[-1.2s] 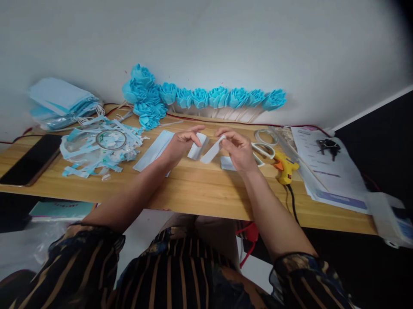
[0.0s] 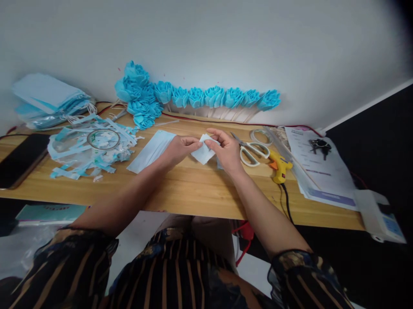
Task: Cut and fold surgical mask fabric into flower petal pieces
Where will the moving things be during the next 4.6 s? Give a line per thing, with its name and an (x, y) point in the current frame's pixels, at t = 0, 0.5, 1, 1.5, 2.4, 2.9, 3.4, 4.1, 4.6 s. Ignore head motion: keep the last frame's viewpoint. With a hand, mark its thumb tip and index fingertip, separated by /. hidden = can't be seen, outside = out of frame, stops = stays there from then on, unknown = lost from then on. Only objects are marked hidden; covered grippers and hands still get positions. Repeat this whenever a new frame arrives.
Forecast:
folded light blue mask fabric pieces: (205, 149) (197, 140) (202, 150) (204, 145) (207, 145) (211, 144) (215, 183) stops
yellow hot glue gun: (280, 166) (280, 166) (280, 166) (280, 166) (280, 166) (280, 166) (280, 166) (281, 165) (292, 173)
left hand: (205, 144)/(203, 148) (195, 135)/(191, 139) (206, 146)/(200, 150) (203, 143)/(197, 144) (205, 150)/(200, 154) (209, 153)/(201, 157) (211, 188)/(203, 190) (211, 184)/(197, 188) (209, 185)/(195, 187)
right hand: (205, 141)/(205, 131) (205, 142)/(203, 139) (205, 140)/(205, 141) (210, 136)/(210, 138) (211, 136)/(209, 138) (217, 136)/(213, 137) (218, 179)/(216, 180) (270, 159)/(270, 149) (259, 158)/(258, 147)

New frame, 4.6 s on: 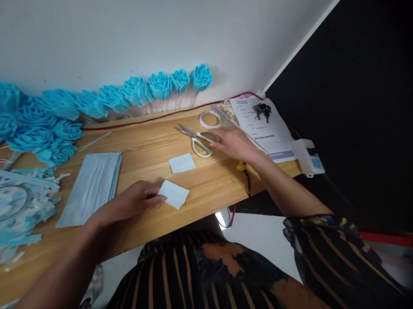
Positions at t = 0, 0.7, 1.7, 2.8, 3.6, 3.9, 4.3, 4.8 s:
folded light blue mask fabric pieces: (174, 194) (159, 175) (151, 178) (143, 171) (143, 170) (132, 163) stops
small light blue mask fabric rectangle: (182, 163) (182, 163) (182, 163) (182, 163) (182, 163) (182, 163) (179, 165) (142, 178)
white-handled scissors: (199, 140) (184, 154) stops
left hand: (165, 199)/(153, 207) (157, 183)/(157, 186) (142, 172)/(141, 176) (129, 159)/(133, 162) (130, 161)/(136, 161) (121, 154)/(126, 156) (123, 154)/(125, 159) (131, 159)/(135, 163)
right hand: (211, 144)/(207, 134) (159, 169)/(158, 169) (152, 169)/(152, 167) (141, 162)/(142, 161) (142, 158)/(140, 148) (182, 152)/(180, 150) (183, 161)/(180, 162) (143, 173)/(131, 164)

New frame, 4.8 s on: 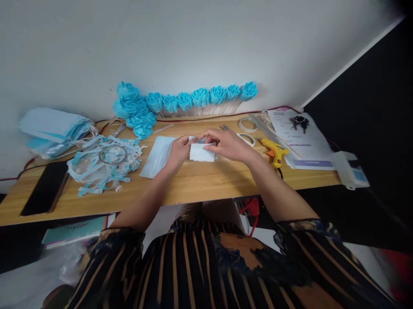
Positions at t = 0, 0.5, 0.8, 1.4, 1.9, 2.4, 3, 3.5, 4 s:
folded light blue mask fabric pieces: (197, 141) (201, 142) (202, 144) (200, 142) (199, 140) (201, 141) (199, 142) (200, 141) (213, 151)
left hand: (199, 138)/(196, 143) (194, 132)/(197, 144) (200, 137)/(200, 143) (199, 138)/(199, 138) (193, 131)/(196, 137) (193, 132)/(195, 137) (195, 133)/(197, 137) (199, 137)/(198, 136) (210, 167)/(212, 167)
right hand: (206, 148)/(198, 141) (206, 141)/(199, 131) (205, 140)/(199, 129) (204, 139)/(197, 128) (205, 137)/(200, 125) (215, 135)/(211, 134) (204, 136)/(203, 137) (203, 136)/(200, 130) (213, 144)/(212, 146)

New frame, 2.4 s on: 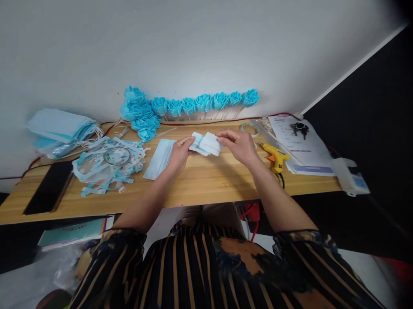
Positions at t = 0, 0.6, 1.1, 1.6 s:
folded light blue mask fabric pieces: (204, 144) (202, 145) (203, 144) (216, 154)
left hand: (196, 136)/(198, 141) (199, 137)/(200, 141) (203, 140)/(201, 140) (214, 170)/(216, 170)
right hand: (218, 139)/(214, 138) (207, 139)/(206, 140) (207, 139)/(203, 134) (216, 148)/(215, 150)

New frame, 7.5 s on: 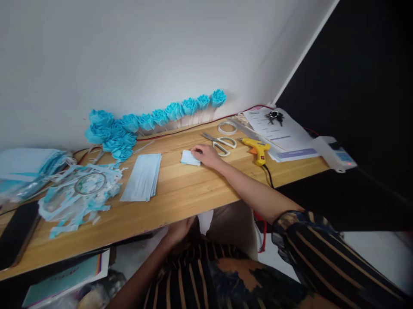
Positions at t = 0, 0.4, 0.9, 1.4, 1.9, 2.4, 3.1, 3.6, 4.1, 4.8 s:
folded light blue mask fabric pieces: (190, 158) (183, 155) (178, 149) (180, 150) (180, 149) (184, 149) (177, 149) (180, 152) stops
left hand: (197, 222)/(202, 216) (178, 170)/(178, 156) (178, 145)/(175, 148) (177, 146)/(176, 150) (180, 148)/(178, 150) (182, 150)/(181, 153) (174, 146)/(174, 150) (180, 149)/(178, 151) (170, 141)/(176, 149) (178, 147)/(180, 153)
right hand: (191, 152)/(189, 154) (186, 148)/(184, 151) (187, 136)/(181, 135) (179, 149)/(181, 136) (186, 143)/(190, 147) (188, 142)/(190, 145) (187, 142)/(184, 138) (185, 145)/(187, 145) stops

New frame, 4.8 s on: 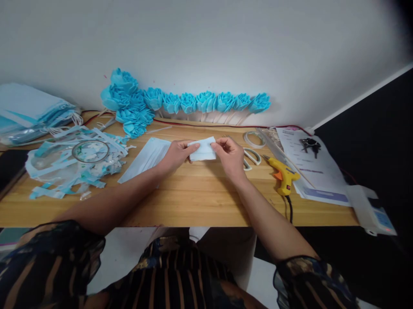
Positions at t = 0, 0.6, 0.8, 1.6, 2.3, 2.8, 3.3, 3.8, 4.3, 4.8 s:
folded light blue mask fabric pieces: (203, 149) (203, 148) (204, 150) (205, 145) (205, 149) (203, 145) (191, 138) (202, 151) (207, 152) (198, 144)
left hand: (202, 145)/(200, 151) (203, 144)/(202, 150) (203, 143)/(200, 152) (196, 133)/(196, 147) (199, 138)/(199, 149) (194, 133)/(195, 143) (185, 128)/(189, 137) (198, 137)/(199, 147) (204, 142)/(208, 149) (197, 138)/(200, 142)
right hand: (211, 143)/(214, 143) (213, 143)/(214, 142) (214, 142)/(214, 144) (221, 138)/(219, 139) (218, 140)/(220, 140) (221, 138)/(219, 137) (222, 140)/(223, 141) (211, 146)/(211, 142) (213, 142)/(215, 136) (209, 146)/(212, 132)

